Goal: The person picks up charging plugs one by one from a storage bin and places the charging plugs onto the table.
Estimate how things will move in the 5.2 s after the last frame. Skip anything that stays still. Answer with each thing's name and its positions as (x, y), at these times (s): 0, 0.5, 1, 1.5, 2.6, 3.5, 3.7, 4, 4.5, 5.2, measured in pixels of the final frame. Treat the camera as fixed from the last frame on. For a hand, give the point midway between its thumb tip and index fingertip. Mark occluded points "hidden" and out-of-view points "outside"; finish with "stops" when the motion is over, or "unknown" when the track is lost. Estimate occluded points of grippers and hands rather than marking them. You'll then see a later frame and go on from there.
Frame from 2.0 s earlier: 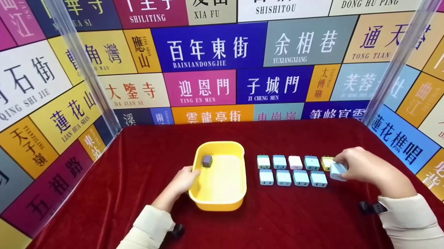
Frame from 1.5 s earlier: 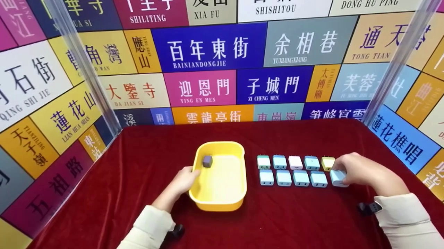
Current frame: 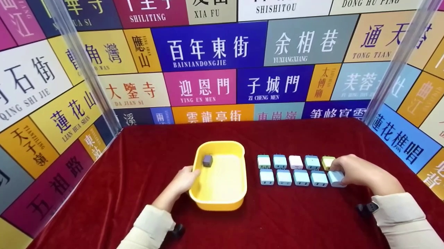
right hand: (339, 176) (338, 175) (339, 172) (331, 164) (300, 162) (239, 155) (233, 157) (227, 160) (215, 164) (211, 164)

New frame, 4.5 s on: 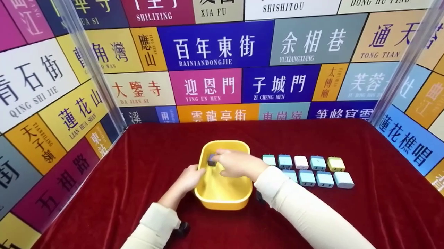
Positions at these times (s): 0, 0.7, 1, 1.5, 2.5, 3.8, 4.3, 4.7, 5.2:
dark purple charging plug: (212, 160) (213, 162) (213, 163) (216, 168) (228, 175) (229, 181) (229, 180) (228, 177) (240, 174)
right hand: (220, 163) (216, 163) (217, 164) (220, 168) (233, 172) (236, 177) (233, 179) (232, 176) (244, 173)

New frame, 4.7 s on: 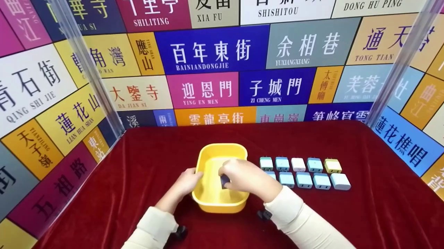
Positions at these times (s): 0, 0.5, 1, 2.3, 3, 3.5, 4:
dark purple charging plug: (225, 181) (237, 177) (258, 176) (272, 196) stops
right hand: (229, 179) (241, 176) (261, 175) (277, 193) (276, 194) (274, 194) (277, 169)

